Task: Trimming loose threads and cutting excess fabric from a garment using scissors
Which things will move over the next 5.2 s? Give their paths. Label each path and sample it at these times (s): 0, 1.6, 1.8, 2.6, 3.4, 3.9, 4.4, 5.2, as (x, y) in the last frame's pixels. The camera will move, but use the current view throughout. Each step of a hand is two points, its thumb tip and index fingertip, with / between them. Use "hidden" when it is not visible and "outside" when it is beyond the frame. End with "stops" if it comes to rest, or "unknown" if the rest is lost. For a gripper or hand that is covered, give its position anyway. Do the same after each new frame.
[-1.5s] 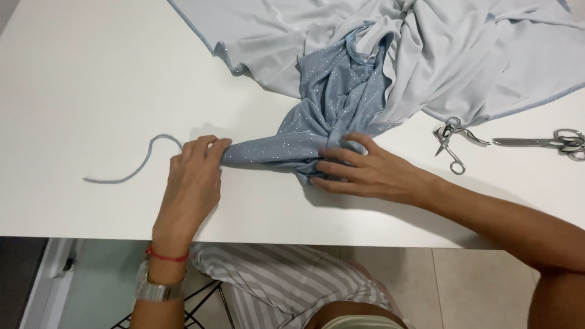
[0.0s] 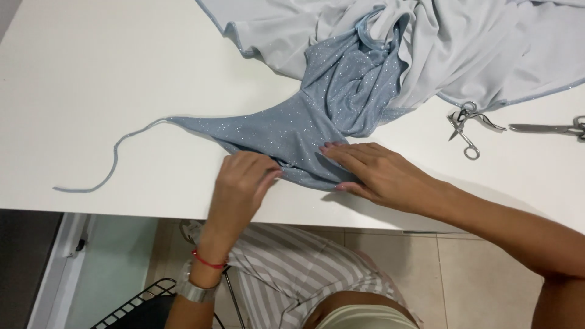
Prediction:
blue glittery dress: (292, 135) (281, 171) (273, 185) (297, 166) (263, 156) (280, 170) (274, 173) (269, 133)
small silver scissors with ribbon: (461, 132) (461, 132) (461, 132) (461, 132) (471, 129) hidden hidden (247, 174)
right hand: (336, 186)/(324, 150) (299, 155)/(284, 113) (300, 162)/(281, 121) (368, 202)/(348, 165) (478, 149)/(482, 117) unknown

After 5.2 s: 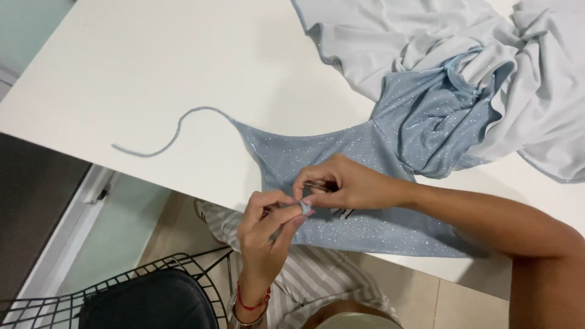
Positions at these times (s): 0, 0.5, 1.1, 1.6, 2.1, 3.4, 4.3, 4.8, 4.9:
blue glittery dress: (352, 151) (356, 156) (358, 158) (358, 158) (358, 159) (365, 161) stops
small silver scissors with ribbon: (320, 186) (373, 179) (362, 217) (356, 221) (355, 220) (364, 226) stops
left hand: (302, 211)/(303, 209) (316, 205)/(322, 205) (320, 197)/(329, 203) (322, 195)/(331, 202) (321, 197)/(332, 200) (327, 202)/(335, 213) stops
right hand: (302, 204)/(296, 205) (363, 183)/(348, 205) (353, 249)/(358, 241) (342, 260)/(356, 243) (343, 258)/(358, 245) (346, 263)/(359, 252) (345, 266)/(360, 257) stops

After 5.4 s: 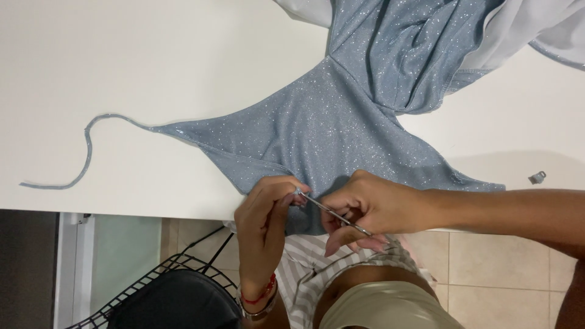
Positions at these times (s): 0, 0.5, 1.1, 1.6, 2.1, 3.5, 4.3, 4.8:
blue glittery dress: (324, 124) (325, 126) (327, 124) (327, 125) (327, 124) (334, 125) stops
right hand: (327, 257)/(343, 239) (328, 258)/(342, 243) (329, 257)/(345, 240) (329, 258)/(346, 241) (328, 254)/(348, 241) (329, 255)/(336, 249) (323, 255)/(312, 233) (322, 256)/(335, 239)

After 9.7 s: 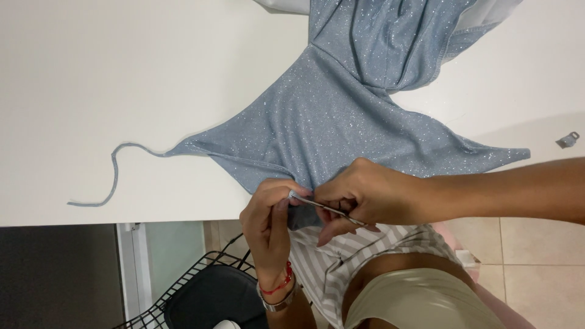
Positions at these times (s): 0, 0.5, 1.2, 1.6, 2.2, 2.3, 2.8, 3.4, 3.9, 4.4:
blue glittery dress: (324, 115) (322, 117) (290, 167) (291, 162) (294, 169) (296, 167) (291, 169) (298, 161) stops
small silver scissors with ribbon: (331, 209) (345, 184) (259, 235) (257, 233) (256, 240) (255, 238) (244, 242) (252, 244) (247, 230) (250, 232)
left hand: (281, 196)/(295, 198) (269, 215)/(280, 211) (208, 289)/(233, 288) (211, 277)/(236, 280) (204, 292)/(232, 295) (205, 291)/(235, 291) (201, 291)/(234, 288) (229, 269)/(218, 271) (215, 272)/(224, 266) (229, 263)/(229, 259)
right hand: (325, 247)/(334, 226) (313, 197)/(293, 184) (250, 268)/(250, 257) (249, 262)/(245, 251) (245, 269)/(238, 259) (245, 265)/(238, 258) (230, 273)/(220, 256) (235, 261)/(223, 256) (227, 252)/(223, 245) (235, 256)/(231, 248)

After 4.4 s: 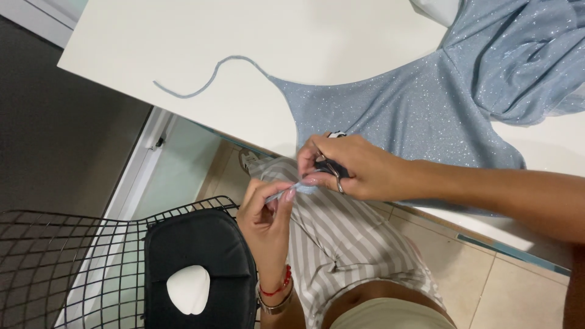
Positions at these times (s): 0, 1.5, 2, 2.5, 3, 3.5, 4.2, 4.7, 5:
blue glittery dress: (409, 123) (412, 123) (414, 123) (391, 123) (393, 113) (405, 125) (403, 122) (402, 120) (397, 123)
small silver scissors with ribbon: (330, 167) (332, 170) (332, 169) (407, 160) (462, 113) outside (486, 111) stops
left hand: (291, 188)/(292, 185) (292, 189)/(296, 192) (288, 188)/(293, 188) (272, 207)/(273, 194) (292, 175)/(298, 184) (288, 173)/(300, 184) (278, 176)/(294, 181) (295, 196)/(302, 198) (294, 198)/(301, 199)
right hand: (307, 181)/(306, 174) (307, 183)/(305, 175) (308, 185)/(304, 172) (395, 169)/(377, 133) (435, 132)/(450, 82) outside outside unknown

